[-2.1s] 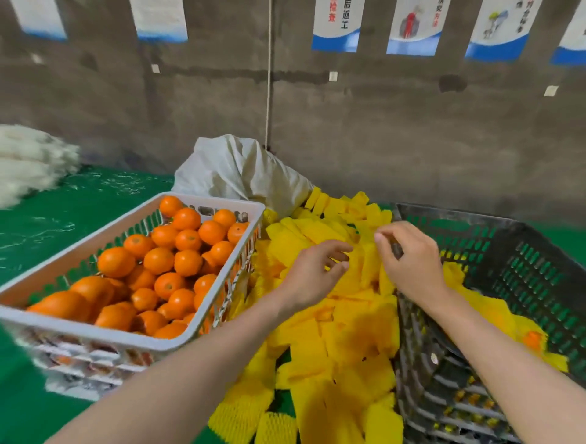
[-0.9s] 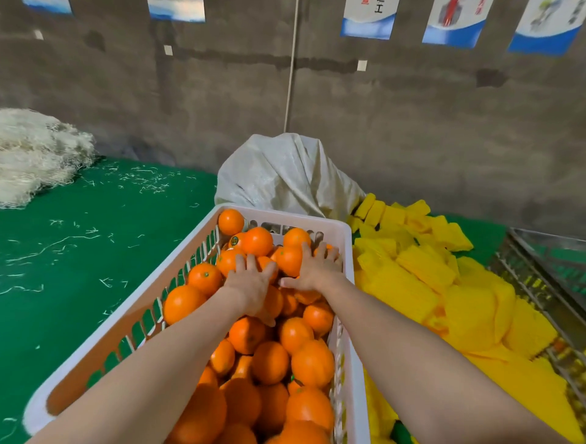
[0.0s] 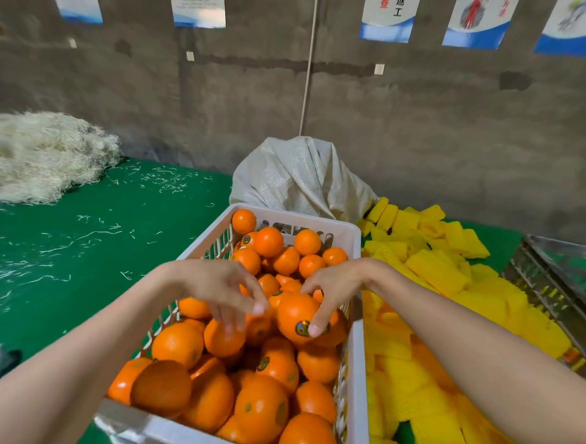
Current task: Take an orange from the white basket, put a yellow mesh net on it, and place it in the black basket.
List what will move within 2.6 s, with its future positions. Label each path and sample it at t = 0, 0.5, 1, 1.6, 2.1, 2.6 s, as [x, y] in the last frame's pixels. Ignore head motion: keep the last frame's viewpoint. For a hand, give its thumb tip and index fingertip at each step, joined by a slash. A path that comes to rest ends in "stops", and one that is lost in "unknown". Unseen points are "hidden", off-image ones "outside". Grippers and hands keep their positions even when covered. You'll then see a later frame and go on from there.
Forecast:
orange: hidden hidden hidden [211, 324] [196, 361] [344, 335]
left hand: [265, 314]/[268, 307] [216, 284]/[225, 258] [259, 272]/[247, 259] [229, 340]/[218, 339] [223, 354]/[209, 346] [340, 293]/[340, 292]
right hand: [303, 326]/[312, 315] [250, 283]/[239, 241] [277, 278]/[281, 249] [281, 343]/[279, 306] [255, 364]/[239, 328] [418, 396]/[406, 376]

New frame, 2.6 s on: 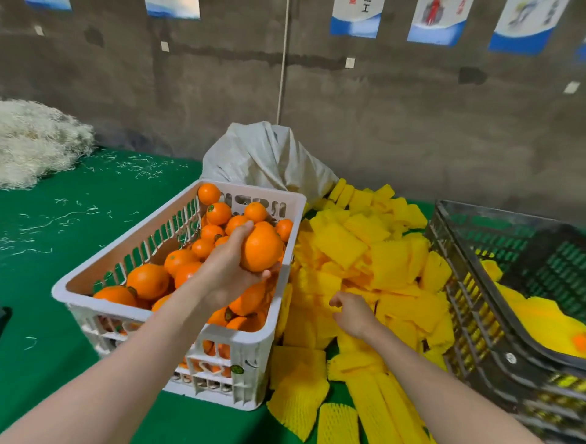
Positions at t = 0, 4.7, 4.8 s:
orange: [261, 248] [380, 286] [382, 285]
left hand: [255, 217]/[261, 222] [354, 238]/[344, 273] [357, 237]/[352, 253]

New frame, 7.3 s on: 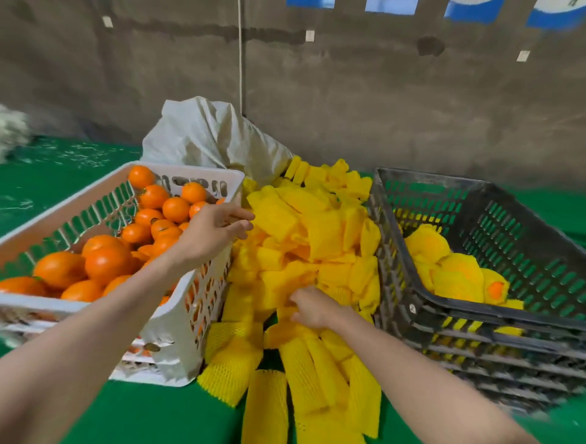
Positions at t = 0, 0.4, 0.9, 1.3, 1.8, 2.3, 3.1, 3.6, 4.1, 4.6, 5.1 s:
orange: [161, 275] [161, 275] [164, 271] [167, 219] [244, 206] [276, 222] [272, 230] [277, 236] [282, 233] [287, 225] [285, 237]
yellow mesh net: hidden [281, 302] [259, 251] [247, 245] [267, 261] [309, 257] [320, 229] [315, 240] [302, 254] [288, 251] [286, 257]
left hand: [248, 220]/[255, 217] [178, 224]/[194, 218] [168, 290]/[183, 254] [162, 209]/[194, 198] [245, 198]/[252, 195] [299, 235]/[285, 204] [289, 239]/[280, 212] [274, 219]/[289, 215] [296, 244]/[291, 211] [278, 214]/[288, 217] [266, 217]/[294, 217]
right hand: [291, 316]/[292, 304] [281, 291]/[282, 282] [260, 235]/[248, 221] [239, 228]/[231, 216] [249, 236]/[237, 239] [311, 223]/[299, 231] [323, 218]/[310, 210] [333, 242]/[309, 225] [302, 231]/[302, 230] [297, 231]/[301, 233] [303, 211]/[299, 241]

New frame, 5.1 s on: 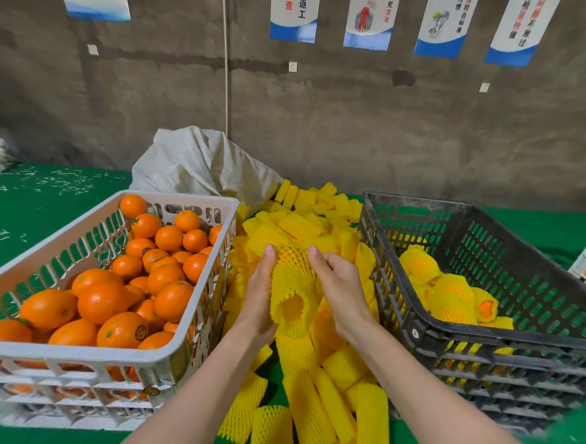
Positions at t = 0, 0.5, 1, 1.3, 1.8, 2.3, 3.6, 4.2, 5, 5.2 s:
orange: [293, 269] [296, 280] [298, 275] [304, 280] [305, 277] [305, 278] [415, 250] [428, 267] hidden hidden
yellow mesh net: [293, 288] [296, 281] [300, 275] [306, 282] [305, 275] [304, 276] [406, 245] [421, 266] stops
left hand: [272, 249]/[297, 247] [275, 244]/[308, 255] [272, 239]/[279, 246] [274, 231]/[278, 269] [277, 239]/[289, 253] [294, 241]/[317, 263] [369, 238]/[371, 232] [427, 284]/[433, 276] [373, 275]/[373, 274] [312, 260]/[312, 262]
right hand: [310, 243]/[305, 272] [312, 240]/[320, 266] [321, 241]/[299, 255] [310, 245]/[299, 256] [316, 248]/[302, 252] [319, 255]/[328, 246] [392, 260]/[421, 224] [432, 284]/[417, 253] [386, 246]/[382, 240] [327, 283]/[323, 273]

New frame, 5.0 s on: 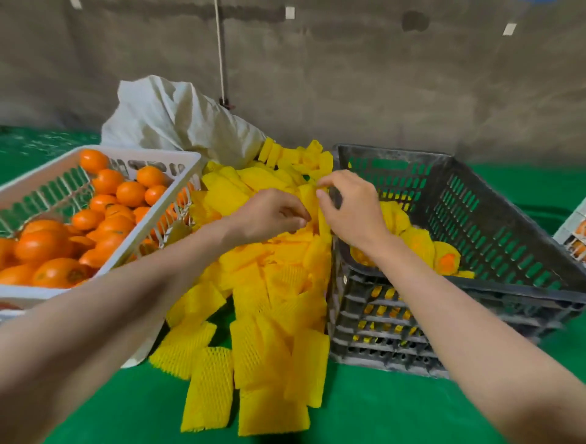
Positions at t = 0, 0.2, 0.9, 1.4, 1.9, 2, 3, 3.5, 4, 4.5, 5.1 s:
orange: [113, 249] [113, 249] [113, 249] [113, 249] [123, 245] [115, 225] [189, 215] [179, 217] [196, 218] [200, 217] [204, 215]
yellow mesh net: hidden hidden [212, 257] [133, 233] [137, 239] [140, 241] [183, 220] [156, 220] [176, 215] [181, 214] [184, 210]
left hand: [304, 222]/[307, 221] [236, 206]/[238, 208] [172, 245]/[178, 221] [159, 226]/[138, 231] [126, 262]/[129, 224] [123, 241]/[125, 206] [174, 190]/[197, 182] unknown
right hand: [318, 191]/[317, 185] [261, 231]/[261, 222] [235, 229]/[224, 226] [149, 217]/[162, 217] [169, 206]/[150, 207] [168, 210]/[148, 210] [222, 188]/[217, 187] [208, 181]/[202, 183] [219, 181]/[200, 196] [204, 175]/[201, 196] [220, 186]/[194, 191]

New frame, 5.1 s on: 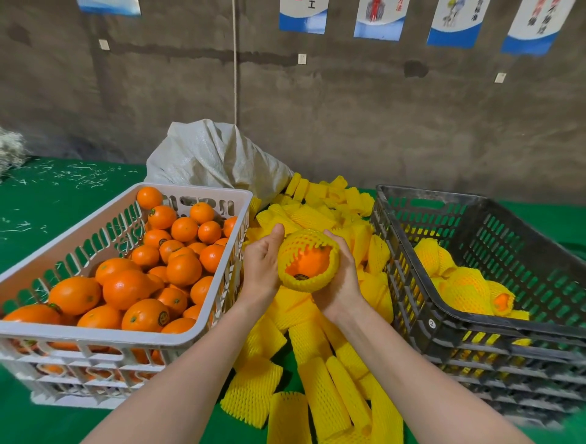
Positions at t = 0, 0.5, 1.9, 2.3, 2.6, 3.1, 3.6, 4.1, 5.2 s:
orange: [309, 261] [306, 272] [316, 251] [450, 229] [500, 231] [460, 271] hidden hidden hidden
yellow mesh net: [308, 259] [306, 270] [316, 248] [445, 229] [496, 230] [459, 271] [436, 257] [436, 257] hidden
orange: [184, 270] [184, 270] [184, 270] [184, 270] [184, 270] [184, 270] [184, 270] [184, 270] [211, 260]
yellow mesh net: hidden hidden hidden hidden hidden hidden hidden [349, 253] [290, 243]
left hand: [281, 225]/[288, 260] [310, 236]/[321, 253] [298, 220]/[299, 224] [414, 211]/[414, 203] [461, 269]/[467, 241] [461, 276]/[450, 265] [456, 265]/[451, 261] [329, 244]/[331, 233] [226, 266]/[222, 230]
right hand: [319, 233]/[302, 239] [327, 240]/[320, 250] [292, 268]/[323, 212] [417, 242]/[449, 194] [472, 241]/[494, 219] [455, 266]/[454, 250] [441, 218]/[443, 198] [331, 227]/[325, 215] [296, 240]/[303, 226]

